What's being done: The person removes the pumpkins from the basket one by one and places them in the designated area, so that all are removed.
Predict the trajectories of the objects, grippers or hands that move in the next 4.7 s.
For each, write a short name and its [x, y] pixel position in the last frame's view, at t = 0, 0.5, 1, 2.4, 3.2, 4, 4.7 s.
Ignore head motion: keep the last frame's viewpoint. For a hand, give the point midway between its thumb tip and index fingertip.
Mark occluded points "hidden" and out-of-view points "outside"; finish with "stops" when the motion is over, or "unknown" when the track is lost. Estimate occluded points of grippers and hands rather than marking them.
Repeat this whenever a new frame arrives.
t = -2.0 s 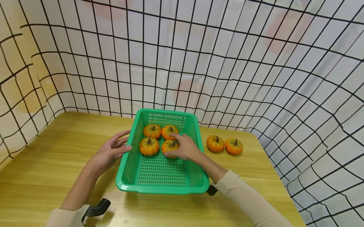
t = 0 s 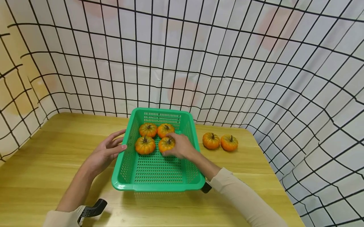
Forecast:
small orange pumpkin: [167, 146] [167, 143] [169, 140] [195, 134] [209, 137] [214, 149] [215, 156]
right hand: [167, 144] [167, 141] [169, 138] [195, 132] [210, 135] [215, 148] [215, 154]

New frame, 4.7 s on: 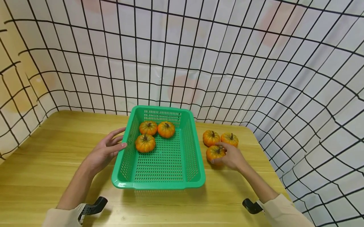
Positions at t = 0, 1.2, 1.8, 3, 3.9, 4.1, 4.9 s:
right hand: [215, 152] [216, 153] [216, 152] [216, 152] [217, 140] [215, 134] [186, 120]

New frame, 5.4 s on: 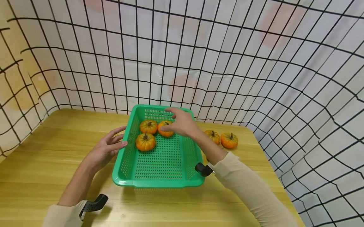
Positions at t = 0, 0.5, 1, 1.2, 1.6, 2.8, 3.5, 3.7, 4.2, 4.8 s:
small orange pumpkin: [146, 143] [146, 143] [146, 143] [146, 143] [146, 143] [145, 142] [145, 142] [145, 142] [144, 140] [151, 133]
right hand: [165, 119] [149, 120] [146, 126] [146, 128] [146, 130] [146, 139] [145, 140] [146, 139] [144, 137] [151, 131]

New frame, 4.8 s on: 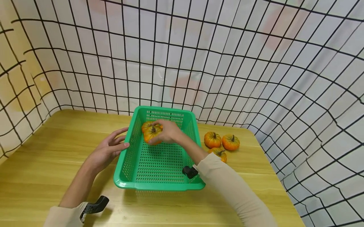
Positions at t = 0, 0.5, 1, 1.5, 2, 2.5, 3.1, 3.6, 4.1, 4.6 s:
small orange pumpkin: [153, 135] [163, 131] [183, 124] [207, 128] [222, 132] [233, 142] [239, 151] [238, 157] stops
right hand: [153, 133] [162, 127] [182, 122] [207, 126] [222, 129] [233, 138] [239, 147] [238, 153] stops

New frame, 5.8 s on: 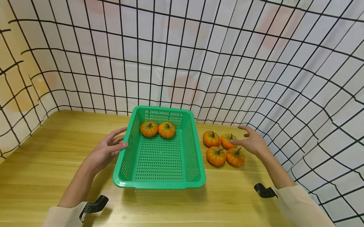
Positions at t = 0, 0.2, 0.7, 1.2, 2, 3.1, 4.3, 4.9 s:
right hand: [236, 133] [229, 129] [210, 121] [192, 113] [168, 108] [169, 119] [168, 124] [168, 125]

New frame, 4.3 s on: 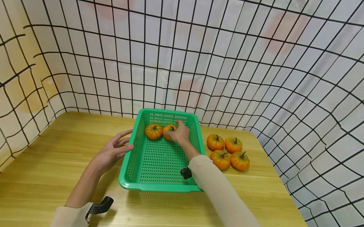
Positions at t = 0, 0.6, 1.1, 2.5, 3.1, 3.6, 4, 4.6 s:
small orange pumpkin: [171, 132] [170, 132] [171, 131] [172, 122] [181, 119] [194, 124] [204, 132] [212, 140]
right hand: [173, 126] [172, 128] [172, 127] [172, 119] [180, 116] [193, 121] [203, 128] [211, 136]

